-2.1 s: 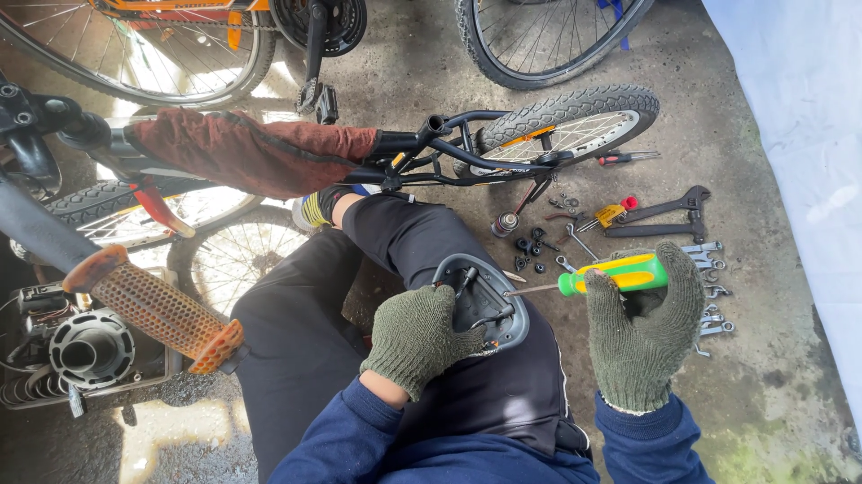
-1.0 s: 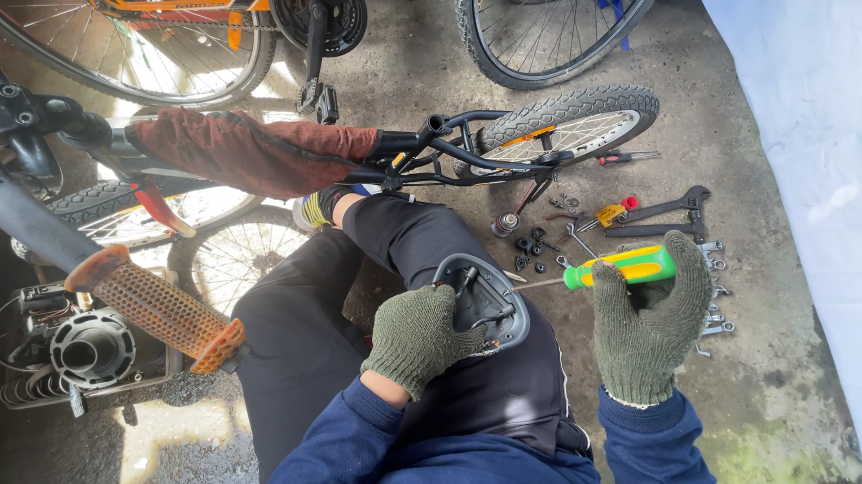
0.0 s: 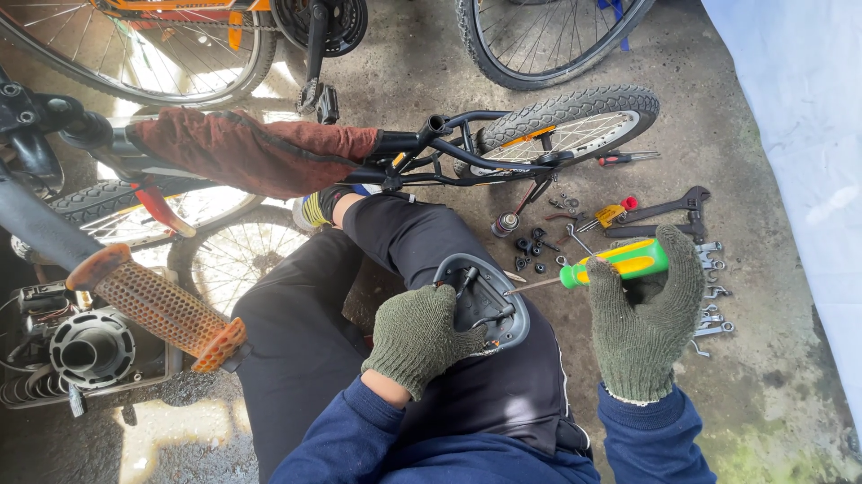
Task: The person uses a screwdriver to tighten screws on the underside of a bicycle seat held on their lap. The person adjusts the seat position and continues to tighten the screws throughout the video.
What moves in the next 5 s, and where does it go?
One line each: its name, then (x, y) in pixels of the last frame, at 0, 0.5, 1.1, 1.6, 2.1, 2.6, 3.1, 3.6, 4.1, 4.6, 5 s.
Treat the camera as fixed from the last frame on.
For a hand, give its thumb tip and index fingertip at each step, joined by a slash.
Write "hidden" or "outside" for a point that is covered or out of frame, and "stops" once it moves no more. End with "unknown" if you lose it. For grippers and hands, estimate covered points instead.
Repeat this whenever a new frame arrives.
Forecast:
green and yellow screwdriver: (601, 266) (590, 261) (579, 257) (580, 258) (578, 255) (574, 257) (577, 252) (574, 253) (562, 245) (566, 253) (566, 255)
left hand: (487, 331)/(444, 307) (485, 332)/(442, 302) (480, 332)/(444, 297) (482, 335)/(445, 299) (485, 331)/(445, 300) (482, 330)/(444, 299) (484, 329)/(442, 305) (485, 332)/(442, 312) (479, 318)/(438, 321) (395, 264)/(434, 259) (447, 313)/(469, 270)
right hand: (594, 265)/(663, 234) (579, 252)/(658, 213) (576, 252)/(631, 205) (584, 246)/(619, 206) (594, 242)/(632, 192) (579, 247)/(626, 200) (595, 242)/(630, 192) (584, 254)/(615, 199) (548, 251)/(581, 221) (574, 249)/(616, 198) (570, 248)/(608, 204)

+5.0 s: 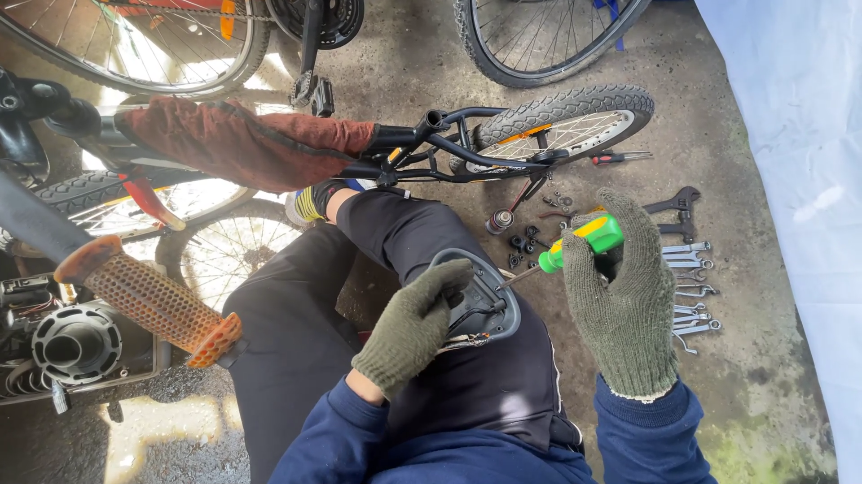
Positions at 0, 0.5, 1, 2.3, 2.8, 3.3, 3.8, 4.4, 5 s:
green and yellow screwdriver: (564, 250) (569, 248) (568, 246) (566, 243) (543, 243) (565, 239) (559, 241) (551, 247) (559, 249)
left hand: (444, 308)/(467, 265) (456, 320)/(479, 266) (474, 327)/(460, 284) (477, 325)/(466, 270) (475, 325)/(466, 269) (474, 323)/(467, 275) stops
right hand: (569, 244)/(608, 200) (565, 253)/(602, 205) (581, 247)/(614, 195) (583, 248)/(612, 186) (558, 245)/(571, 193) (581, 223)/(612, 186) (584, 220)/(598, 182) (563, 233)/(576, 190) (571, 231)/(586, 190)

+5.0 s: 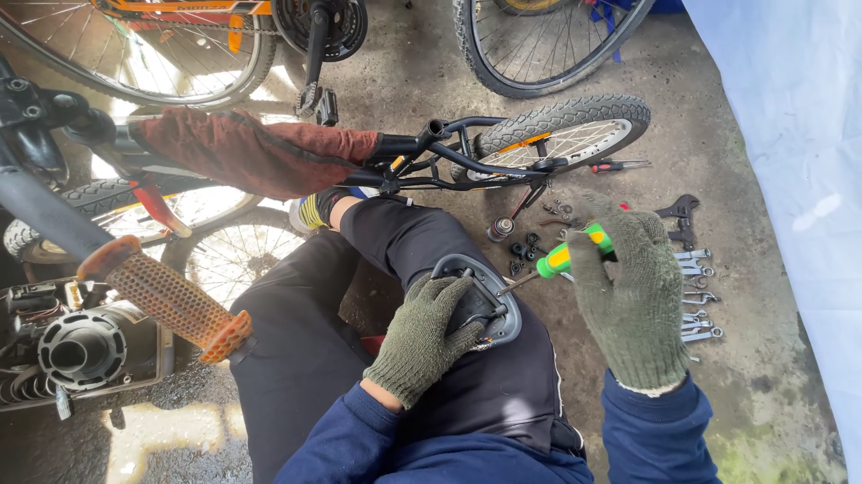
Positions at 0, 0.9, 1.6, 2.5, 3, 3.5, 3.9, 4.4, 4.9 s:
green and yellow screwdriver: (562, 255) (554, 245) (547, 259) (527, 285) (550, 250) (548, 259) (531, 259) (518, 257) (416, 306)
gray bicycle seat: (473, 304) (471, 304) (473, 304) (474, 305) (474, 305) (475, 305) (476, 304) (474, 302) (475, 277)
left hand: (483, 325)/(469, 276) (482, 325)/(470, 274) (482, 325)/(472, 275) (483, 326)/(472, 273) (483, 324)/(472, 273) (483, 326)/(472, 275) (485, 324)/(473, 272) (481, 326)/(470, 272) (466, 334)/(475, 282)
right hand: (573, 239)/(589, 198) (534, 237)/(571, 200) (567, 248)/(571, 211) (538, 294)/(539, 279) (582, 216)/(566, 203) (555, 202)/(536, 236) (548, 221)/(531, 213) (548, 233)/(518, 229) (428, 334)/(423, 287)

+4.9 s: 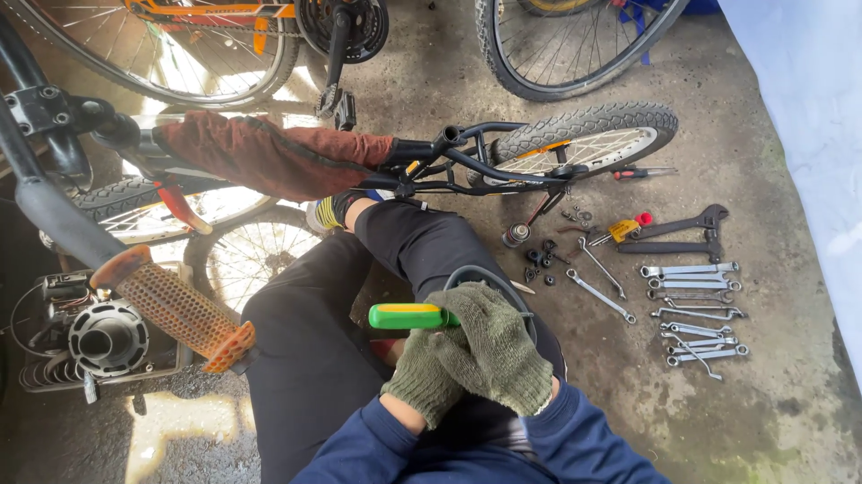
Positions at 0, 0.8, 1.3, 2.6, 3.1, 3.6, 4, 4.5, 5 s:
green and yellow screwdriver: (424, 316) (472, 308) (604, 285) (604, 288) (600, 288) (599, 291) (631, 345) (657, 377) (616, 338)
gray bicycle seat: (485, 288) (477, 284) (493, 321) (495, 322) (494, 323) (498, 339) (504, 374) (499, 387) (464, 358)
left hand: (474, 344)/(485, 293) (476, 349)/(487, 288) (489, 353)/(492, 291) (489, 351)/(492, 292) (492, 352)/(492, 292) (494, 371)/(496, 302) (502, 409)/(502, 332) (506, 422)/(488, 343) (455, 399)/(444, 315)
right hand: (435, 345)/(432, 298) (467, 332)/(483, 291) (585, 299)/(588, 273) (580, 298)/(596, 277) (577, 298)/(593, 275) (567, 303)/(659, 251) (632, 367)/(698, 318) (652, 378)/(757, 332) (610, 352)/(706, 308)

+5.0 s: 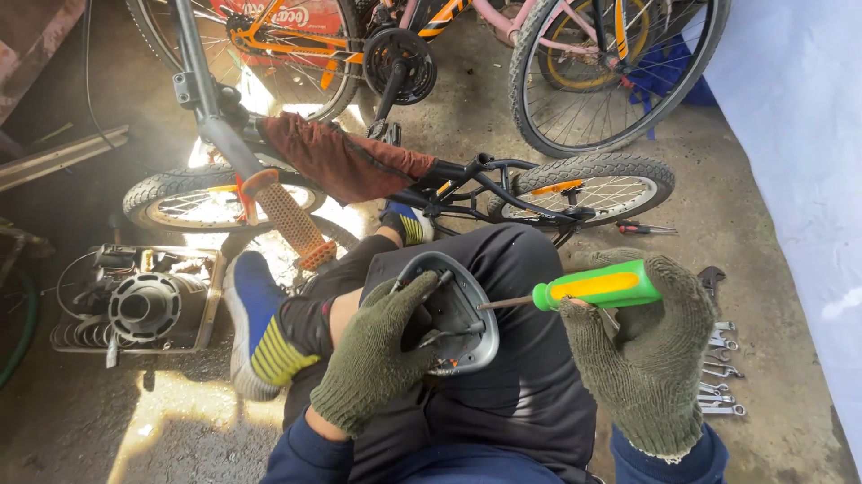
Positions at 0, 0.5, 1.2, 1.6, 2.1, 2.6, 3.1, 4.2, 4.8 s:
green and yellow screwdriver: (574, 290) (547, 259) (490, 240) (478, 251) (466, 251) stops
gray bicycle seat: (448, 317) (435, 295) (421, 283) (426, 286) stops
left hand: (436, 355)/(436, 276) (421, 334)/(416, 259) (419, 315)/(417, 259) (418, 317)/(420, 261) (420, 321)/(423, 263) stops
right hand: (569, 308)/(640, 260) (545, 286)/(609, 222) (491, 264)/(525, 215) (486, 274)/(494, 209) (477, 269)/(479, 212) (471, 276)/(470, 228) (493, 279)/(481, 218) (483, 267)/(477, 211) (464, 255)/(465, 235)

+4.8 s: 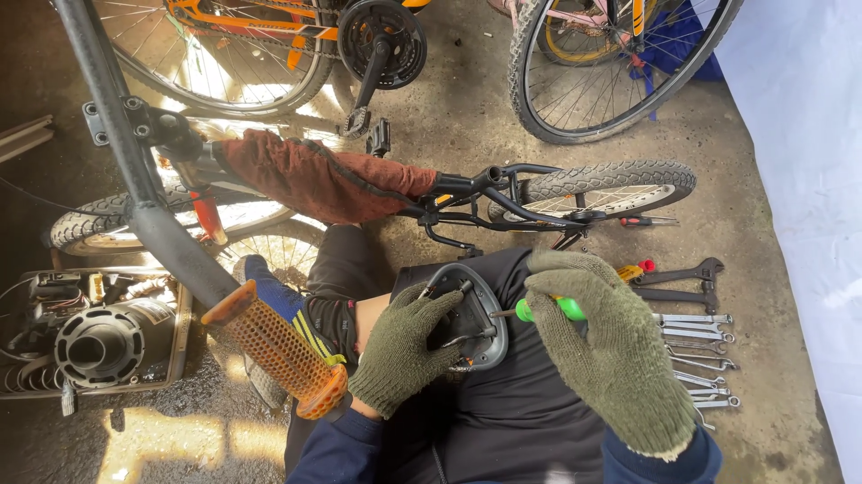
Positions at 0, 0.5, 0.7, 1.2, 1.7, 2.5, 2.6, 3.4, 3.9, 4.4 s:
green and yellow screwdriver: (533, 309) (533, 316) (531, 312) (530, 313) (534, 319) (558, 334) (564, 334) (565, 350) (553, 340) (574, 359)
right hand: (530, 307)/(533, 287) (559, 334)/(534, 286) (533, 322)/(536, 285) (540, 342)/(532, 275) (548, 345)/(535, 273) (570, 370)/(569, 331) (578, 363)/(583, 335) (598, 396)/(573, 366) (567, 371)/(587, 358) (602, 415)/(589, 364)

